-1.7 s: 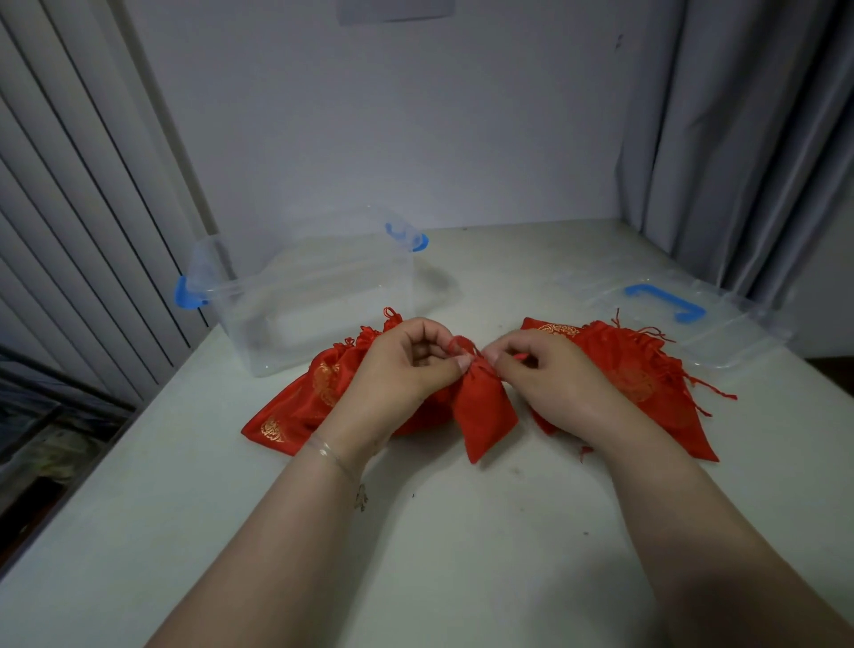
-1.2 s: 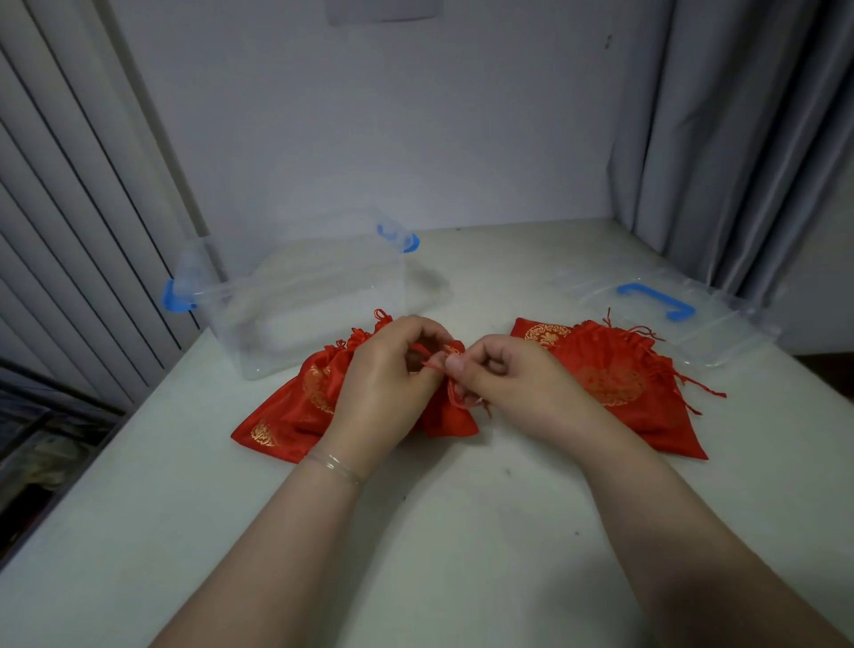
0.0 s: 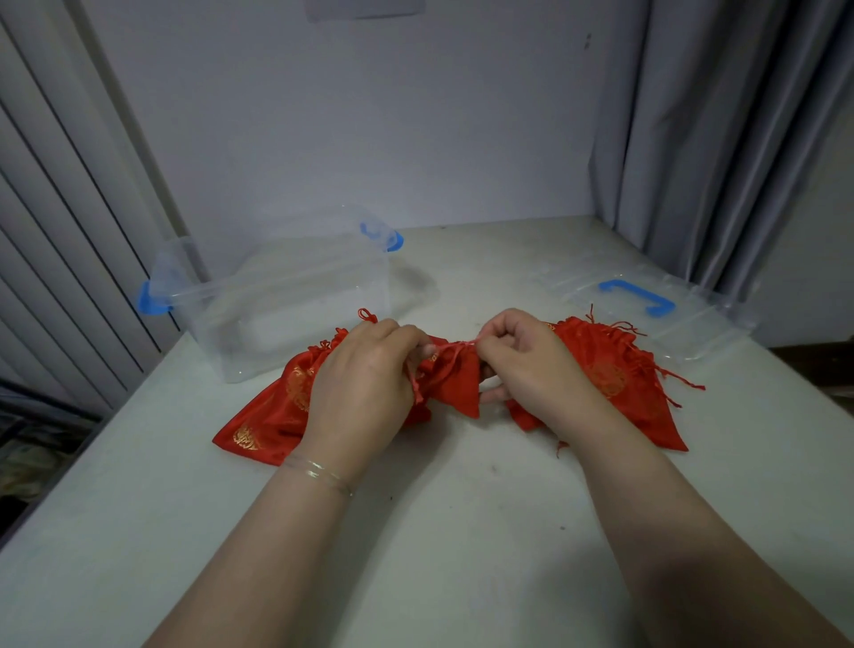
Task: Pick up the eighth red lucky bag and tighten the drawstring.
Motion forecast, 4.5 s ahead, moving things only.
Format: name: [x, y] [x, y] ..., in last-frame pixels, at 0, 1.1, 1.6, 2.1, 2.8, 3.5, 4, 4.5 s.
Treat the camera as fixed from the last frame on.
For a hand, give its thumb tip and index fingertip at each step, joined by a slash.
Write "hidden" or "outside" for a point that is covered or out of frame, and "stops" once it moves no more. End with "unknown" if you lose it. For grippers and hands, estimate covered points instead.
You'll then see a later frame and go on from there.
small plain red drawstring bag: [454, 381] [425, 395] [430, 395] [435, 398] [452, 370] [463, 374] [460, 393] [435, 401]
left hand: [416, 346]/[423, 356] [442, 330]/[444, 368] [445, 353]/[438, 343] [447, 357]/[447, 352] [429, 334]/[436, 328] [439, 357]/[435, 346] [433, 353]/[445, 341] [437, 348]/[440, 340]
right hand: [478, 342]/[475, 346] [456, 359]/[456, 361] [463, 347]/[461, 343] [445, 352]/[439, 340] [448, 334]/[448, 334] [450, 333]/[440, 343] [446, 338]/[445, 360] [450, 356]/[436, 346]

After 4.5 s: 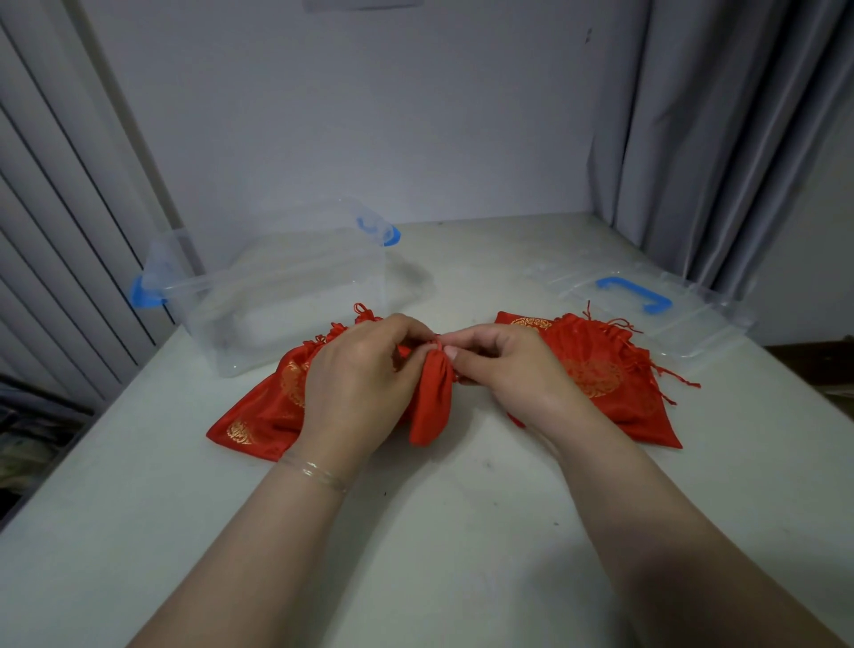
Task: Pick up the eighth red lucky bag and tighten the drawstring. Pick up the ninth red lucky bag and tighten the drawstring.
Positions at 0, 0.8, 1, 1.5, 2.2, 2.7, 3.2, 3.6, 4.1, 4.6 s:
small plain red drawstring bag: [430, 397] [454, 394] [445, 387] [397, 356] [403, 378] hidden hidden hidden hidden hidden
red drawstring bag with gold emblem: [592, 366] [592, 366] [592, 366] [592, 366] [602, 346] [427, 387] [441, 388] [461, 374] [452, 412] [421, 398]
left hand: [432, 343]/[435, 335] [423, 349]/[426, 355] [436, 338]/[448, 346] [378, 307]/[369, 282] [406, 327]/[399, 314] [408, 321]/[437, 338] [394, 301]/[408, 359] [384, 291]/[414, 354] [430, 319]/[470, 357] [433, 352]/[429, 333]
right hand: [445, 351]/[431, 341] [468, 350]/[470, 354] [466, 351]/[461, 351] [506, 321]/[505, 310] [538, 320]/[531, 318] [429, 341]/[419, 341] [474, 309]/[490, 347] [491, 303]/[535, 319] [474, 336]/[514, 343] [453, 325]/[475, 351]

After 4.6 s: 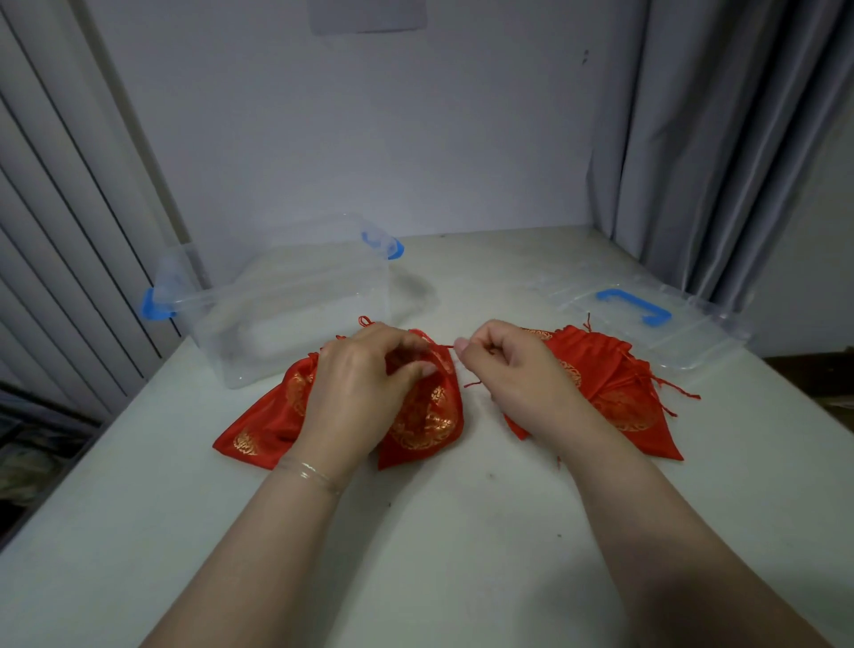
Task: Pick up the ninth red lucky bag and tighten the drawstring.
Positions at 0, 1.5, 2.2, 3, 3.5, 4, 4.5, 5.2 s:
red drawstring bag with gold emblem: [428, 410] [432, 409] [453, 410] [437, 442] [437, 439] [455, 418] [454, 431] [436, 443]
left hand: [437, 364]/[433, 346] [421, 353]/[418, 344] [422, 370]/[441, 364] [427, 361]/[444, 360] [430, 359]/[438, 357] [441, 361]/[445, 363] [454, 360]/[457, 370] [428, 339]/[419, 382]
right hand: [457, 337]/[478, 363] [464, 337]/[470, 369] [452, 346]/[429, 341] [457, 366]/[451, 367] [465, 361]/[454, 363] [480, 354]/[477, 359] [469, 364]/[468, 365] [437, 360]/[441, 355]

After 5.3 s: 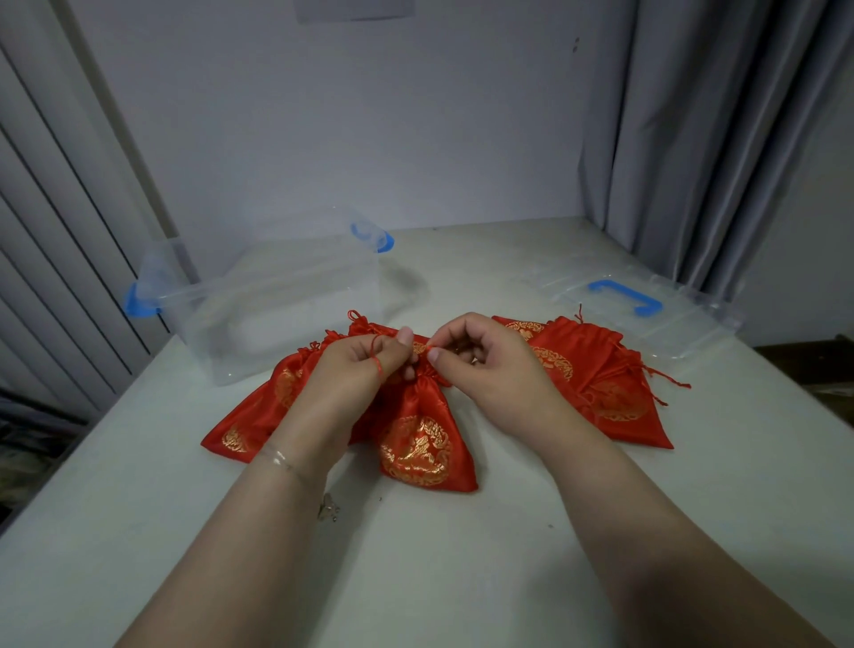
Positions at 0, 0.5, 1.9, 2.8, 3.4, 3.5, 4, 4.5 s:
red drawstring bag with gold emblem: [424, 434] [431, 437] [394, 444] [396, 443] stops
left hand: [415, 331]/[414, 370] [437, 374]/[441, 351] [431, 346]/[435, 354] [419, 350]/[440, 358] [419, 343]/[438, 355] [425, 337]/[435, 354] [430, 350]/[441, 357] [423, 341]/[413, 361]
right hand: [426, 353]/[430, 347] [418, 365]/[418, 356] [430, 361]/[432, 368] [438, 349]/[443, 381] [425, 353]/[434, 368] [423, 353]/[430, 368] [426, 348]/[427, 353] [420, 350]/[425, 355]

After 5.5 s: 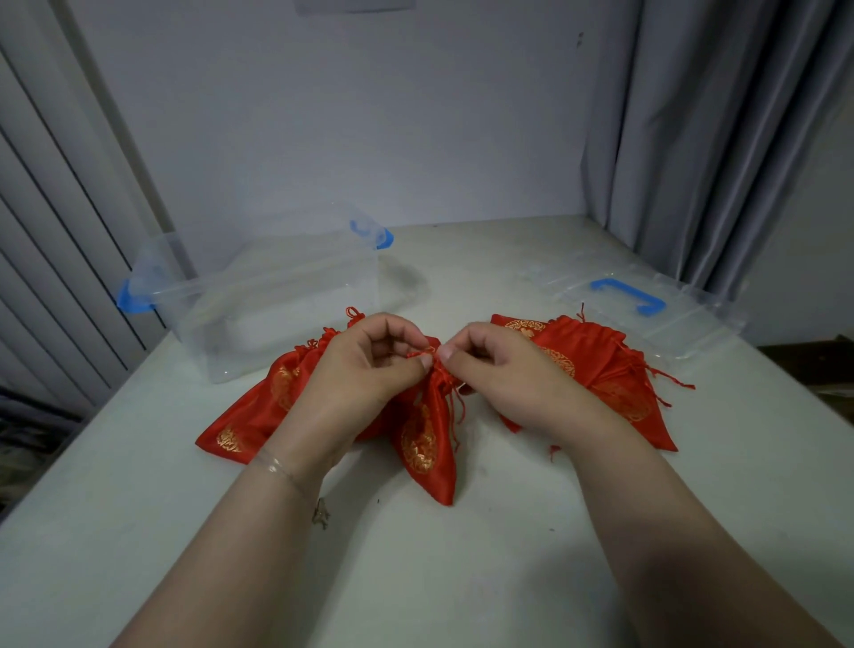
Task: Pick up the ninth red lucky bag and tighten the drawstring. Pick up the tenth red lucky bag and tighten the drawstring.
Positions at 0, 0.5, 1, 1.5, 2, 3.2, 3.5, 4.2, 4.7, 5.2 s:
red drawstring bag with gold emblem: [427, 434] [416, 432] [410, 433] [425, 413] [364, 423] [372, 440] stops
small plain red drawstring bag: [511, 421] [511, 421] [511, 421] [511, 421] [522, 403] [441, 341] [440, 374] [404, 377] [439, 381] [436, 393]
left hand: [432, 362]/[430, 348] [426, 352]/[439, 341] [434, 356]/[441, 349] [461, 384]/[446, 341] [382, 359]/[337, 313] [427, 341]/[436, 347] [403, 310]/[439, 333] [340, 284]/[360, 321] [442, 375]/[435, 364] [439, 351]/[439, 355]
right hand: [434, 351]/[435, 365] [441, 346]/[432, 357] [444, 364]/[442, 367] [470, 346]/[470, 354] [509, 378]/[540, 350] [450, 321]/[463, 339] [436, 340]/[452, 354] [465, 332]/[467, 359] [441, 329]/[446, 357] [435, 354]/[417, 349]

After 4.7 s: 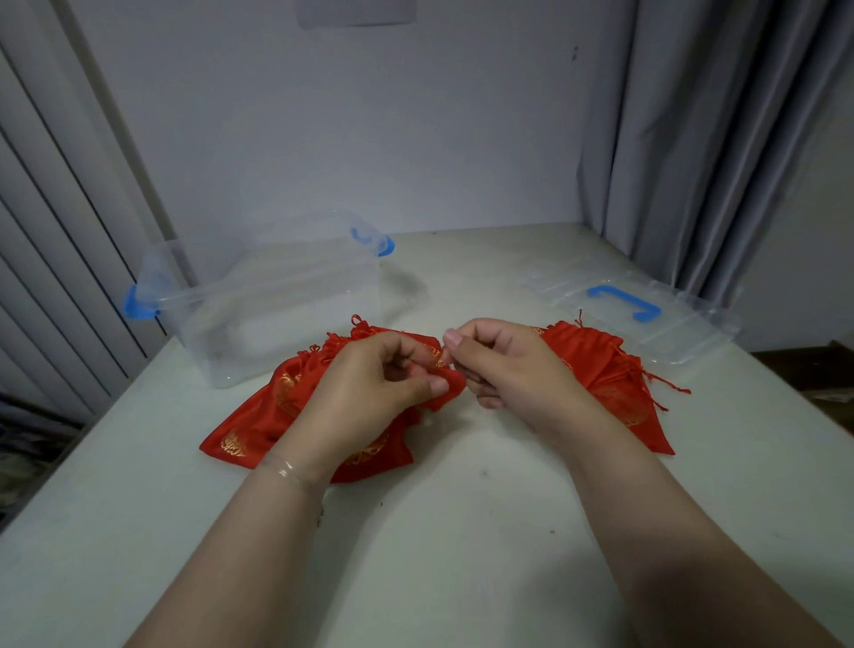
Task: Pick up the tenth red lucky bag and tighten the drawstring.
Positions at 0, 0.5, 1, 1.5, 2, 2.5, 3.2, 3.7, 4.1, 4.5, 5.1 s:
small plain red drawstring bag: [442, 385] [438, 397] [435, 378] [432, 391] [443, 411] [438, 406] [451, 379] [441, 379] [448, 389] [430, 400] [436, 403]
left hand: [443, 380]/[436, 369] [440, 356]/[440, 360] [426, 338]/[426, 342] [427, 362]/[420, 349] [418, 362]/[434, 348] [433, 354]/[436, 345] [432, 347]/[427, 361] [454, 354]/[450, 373] [457, 350]/[462, 377] [433, 331]/[440, 368] [433, 373]/[432, 381]
right hand: [442, 334]/[447, 362] [436, 359]/[419, 354] [449, 329]/[442, 342] [454, 333]/[453, 368] [425, 370]/[432, 380] [442, 359]/[431, 352] [469, 342]/[462, 342] [457, 353]/[455, 351] [467, 353]/[467, 344] [460, 351]/[455, 349] [428, 366]/[419, 365]

